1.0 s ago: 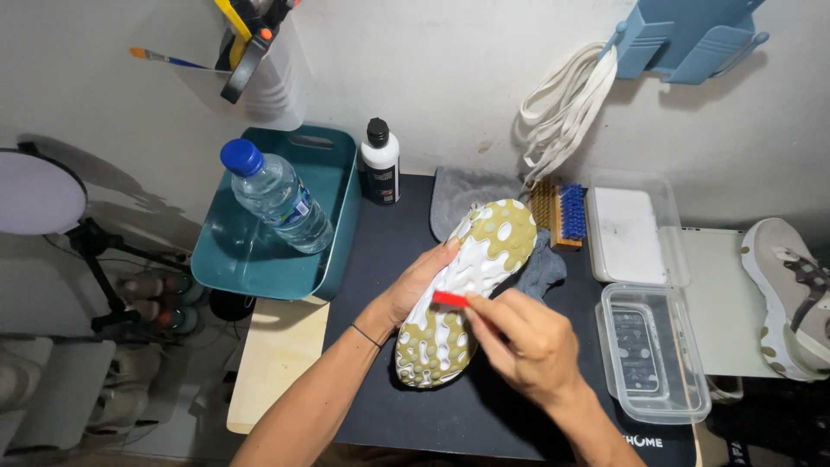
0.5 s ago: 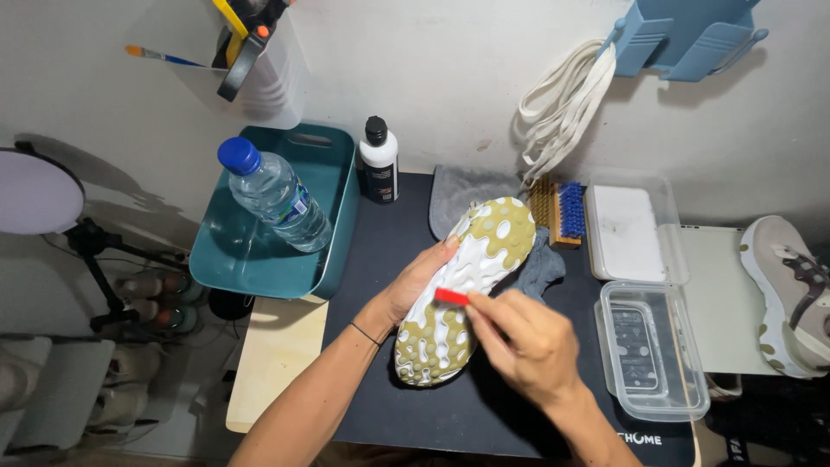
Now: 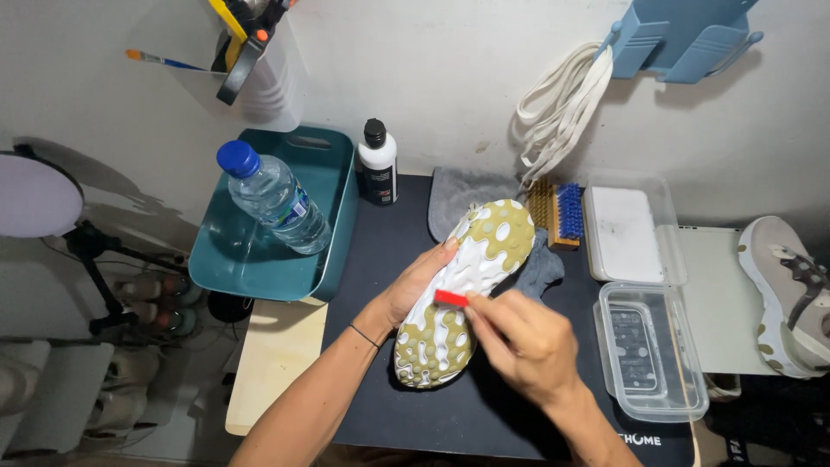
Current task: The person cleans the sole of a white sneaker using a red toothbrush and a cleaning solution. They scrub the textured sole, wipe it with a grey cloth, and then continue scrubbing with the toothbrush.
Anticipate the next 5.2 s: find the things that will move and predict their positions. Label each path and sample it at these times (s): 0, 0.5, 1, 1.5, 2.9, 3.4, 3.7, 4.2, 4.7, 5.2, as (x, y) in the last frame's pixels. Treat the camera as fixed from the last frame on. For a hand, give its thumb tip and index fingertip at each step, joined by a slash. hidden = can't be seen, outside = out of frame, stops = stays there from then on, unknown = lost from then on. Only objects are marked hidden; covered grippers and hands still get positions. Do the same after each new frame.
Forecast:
red toothbrush: (460, 301) (458, 304) (454, 307) (453, 312) (495, 273) (487, 272) (486, 279) (496, 276) (487, 282) (477, 282)
right hand: (472, 312)/(468, 299) (468, 317)/(465, 300) (464, 318)/(463, 303) (462, 320)/(460, 306) (507, 285)/(505, 271) (498, 284)/(496, 273) (496, 291)/(495, 277) (507, 287)/(504, 274) (496, 293)/(496, 278) (484, 293)/(486, 278)

